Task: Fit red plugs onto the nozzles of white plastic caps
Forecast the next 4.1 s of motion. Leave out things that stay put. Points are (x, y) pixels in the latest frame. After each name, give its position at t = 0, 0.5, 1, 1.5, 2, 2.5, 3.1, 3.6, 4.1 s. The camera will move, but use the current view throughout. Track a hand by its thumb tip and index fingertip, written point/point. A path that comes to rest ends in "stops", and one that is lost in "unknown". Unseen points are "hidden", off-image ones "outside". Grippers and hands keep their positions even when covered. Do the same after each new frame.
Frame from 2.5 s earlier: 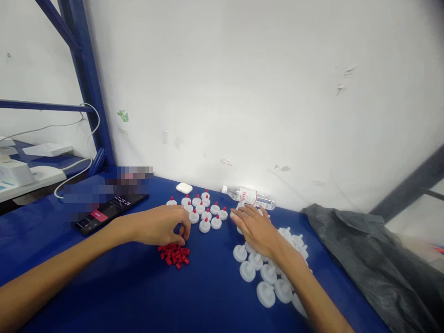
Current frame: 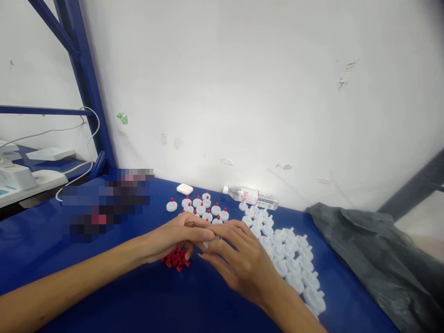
white plastic nozzle cap: (207, 242) (221, 231) (215, 220) stops
white plastic nozzle cap: hidden hidden hidden hidden (236, 244) (237, 243) (236, 232) (225, 234) (222, 240)
small red plug: hidden (222, 226) (216, 214) stops
left hand: (216, 238)/(215, 246) (203, 208)/(185, 222) (191, 196)/(187, 193) (190, 197)/(187, 193) (188, 194)/(186, 192) (194, 242)/(191, 245) (191, 254)/(190, 254) (207, 232)/(204, 235) (215, 237)/(216, 240)
right hand: (206, 250)/(198, 254) (215, 243)/(211, 237) (210, 254)/(207, 237) (194, 232)/(197, 212) (231, 213)/(227, 209) (235, 244)/(236, 237) (233, 234)/(231, 229) (225, 239)/(217, 229) (218, 244)/(216, 233)

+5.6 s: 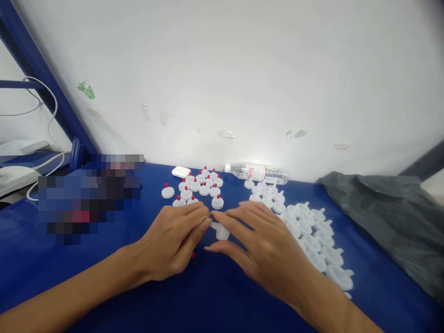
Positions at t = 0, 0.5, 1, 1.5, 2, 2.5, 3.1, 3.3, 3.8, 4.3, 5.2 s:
white plastic nozzle cap: (221, 230) (207, 219) (208, 213) stops
white plastic nozzle cap: hidden (249, 209) (242, 218) (239, 210) (233, 228) (230, 231) (233, 226) (232, 224) (229, 227) (226, 230) (222, 233)
left hand: (206, 220)/(204, 237) (202, 212)/(206, 213) (197, 238)/(183, 244) (201, 229)/(192, 239) (204, 218)/(218, 214) (215, 229)/(225, 224) (216, 226)/(222, 221) (215, 225)/(221, 223) (212, 226)/(208, 246) (212, 230)/(206, 250) (207, 221)/(207, 229)
right hand: (213, 242)/(214, 214) (255, 204)/(251, 202) (244, 215)/(241, 214) (244, 213)/(241, 216) (218, 239)/(230, 224) (217, 238)/(229, 237) (224, 229)/(232, 234) (227, 228)/(230, 232) (225, 231)/(222, 230) (221, 237)/(222, 239) (224, 238)/(220, 227)

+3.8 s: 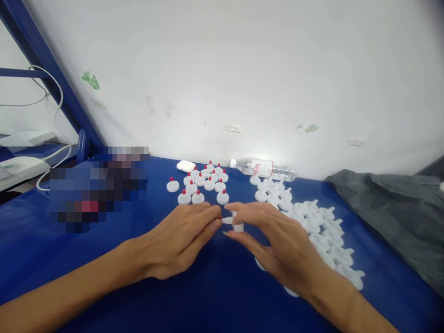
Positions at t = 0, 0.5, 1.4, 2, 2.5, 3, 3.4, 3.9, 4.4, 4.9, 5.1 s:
white plastic nozzle cap: (237, 222) (234, 226) (228, 228) (234, 229) (233, 219) (234, 219) (234, 219) (234, 219) (226, 216) stops
white plastic nozzle cap: hidden hidden hidden hidden hidden hidden hidden (251, 202) (240, 218) (244, 215) (244, 218)
small red plug: hidden hidden hidden (234, 219) (235, 216) (235, 213) (235, 213) (235, 213) (227, 208) stops
small red plug: hidden hidden hidden hidden hidden hidden hidden (215, 222) (216, 217) (217, 213) (218, 213)
left hand: (220, 221)/(215, 240) (221, 225)/(213, 245) (213, 215)/(213, 224) unknown
right hand: (234, 227)/(230, 225) (230, 233)/(231, 235) (230, 233)/(227, 222) (244, 222)/(238, 230) (240, 233)/(231, 236) (256, 200)/(254, 194) (255, 205)/(252, 195) (249, 207)/(245, 203) (241, 226)/(235, 225) (240, 222)/(235, 214) (240, 224)/(234, 221)

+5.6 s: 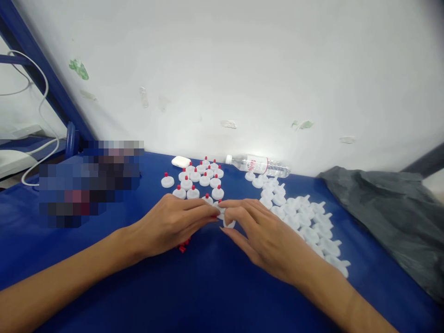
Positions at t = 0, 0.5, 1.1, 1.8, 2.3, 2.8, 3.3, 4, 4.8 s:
white plastic nozzle cap: (207, 201) (207, 201) (207, 201) (207, 201) (206, 204) (208, 192) stops
white plastic nozzle cap: (218, 209) (218, 209) (218, 209) (218, 209) (218, 209) (218, 209) (213, 200) stops
white plastic nozzle cap: (228, 218) (223, 218) (223, 224) (247, 210) (244, 206) (232, 201) (226, 199) stops
small red plug: (207, 195) (207, 195) (207, 195) (207, 195) (207, 190) (208, 186) stops
small red plug: (220, 202) (220, 202) (220, 202) (220, 202) (220, 202) (220, 202) (213, 194) stops
small red plug: (212, 211) (212, 215) (227, 209) (240, 204) (237, 199) (235, 195) (228, 193) stops
left hand: (212, 218)/(220, 213) (212, 219)/(211, 225) (214, 222)/(211, 238) (203, 204)/(189, 223) (200, 207)/(210, 205) (203, 204)/(211, 206) (210, 214)/(216, 219) (201, 232)/(187, 243) (214, 219)/(204, 220)
right hand: (229, 223)/(225, 229) (233, 222)/(224, 233) (233, 226)/(223, 244) (245, 204)/(238, 198) (245, 209)/(244, 207) (241, 208)/(232, 205) (250, 198)/(243, 192) (255, 192)/(251, 181) (260, 187)/(253, 186)

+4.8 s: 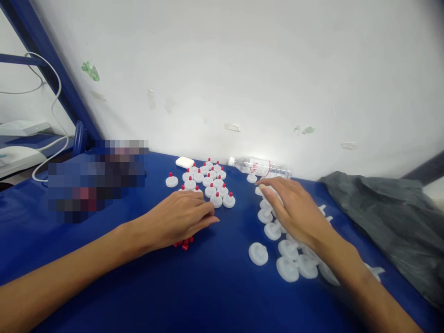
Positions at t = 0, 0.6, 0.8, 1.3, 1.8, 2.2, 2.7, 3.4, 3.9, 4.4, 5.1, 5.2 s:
white plastic nozzle cap: (269, 193) (236, 214) (235, 218) (233, 219) (232, 221) (233, 217) (231, 219) (215, 196) (202, 203) stops
white plastic nozzle cap: hidden hidden hidden hidden hidden hidden hidden (269, 215) (258, 215) (249, 213) (240, 208) (238, 211)
small red plug: hidden hidden hidden hidden hidden (217, 215) (216, 218) (209, 188) hidden hidden hidden hidden
left hand: (217, 218)/(208, 219) (214, 210)/(224, 209) (215, 215)/(225, 215) (214, 217)/(225, 219) (220, 218)/(225, 219) (221, 216)/(223, 214) (217, 213)/(223, 219) (208, 191)/(210, 195) (201, 198)/(205, 197) (198, 230)/(187, 240) (220, 213)/(209, 217) (222, 215)/(210, 216)
right hand: (262, 188)/(255, 188) (234, 218)/(239, 223) (231, 222)/(237, 226) (230, 223)/(233, 230) (230, 223)/(232, 233) (229, 222)/(228, 228) (231, 224)/(221, 236) (247, 202)/(247, 200) (255, 206)/(255, 210) (250, 210)/(251, 213) (241, 214)/(235, 203) (238, 215)/(231, 203)

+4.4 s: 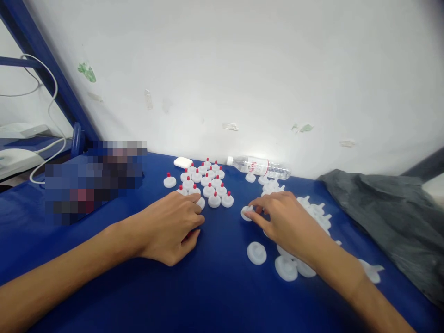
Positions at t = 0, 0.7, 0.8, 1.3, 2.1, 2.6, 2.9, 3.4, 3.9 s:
white plastic nozzle cap: (248, 213) (238, 208) (236, 210) (232, 216) (229, 220) (231, 225) (229, 220) (205, 216) (205, 215)
white plastic nozzle cap: (257, 253) (257, 253) (257, 253) (257, 253) (257, 253) (257, 253) (257, 253) (251, 255) (230, 233)
small red plug: hidden hidden hidden hidden (214, 214) (214, 218) (210, 213) (206, 207) (206, 207)
left hand: (196, 230)/(185, 240) (218, 213)/(207, 217) (220, 215)/(208, 216) (219, 223)/(216, 217) (220, 218)/(210, 218) (214, 215)/(211, 234) (213, 213)/(209, 231) (202, 210)/(202, 213) (195, 233)/(186, 245)
right hand: (248, 210)/(249, 212) (239, 214)/(234, 202) (236, 215)/(229, 203) (231, 221)/(225, 210) (227, 222)/(224, 210) (231, 229)/(223, 212) (226, 225)/(219, 209) (242, 258)/(242, 252) (234, 240)/(229, 228)

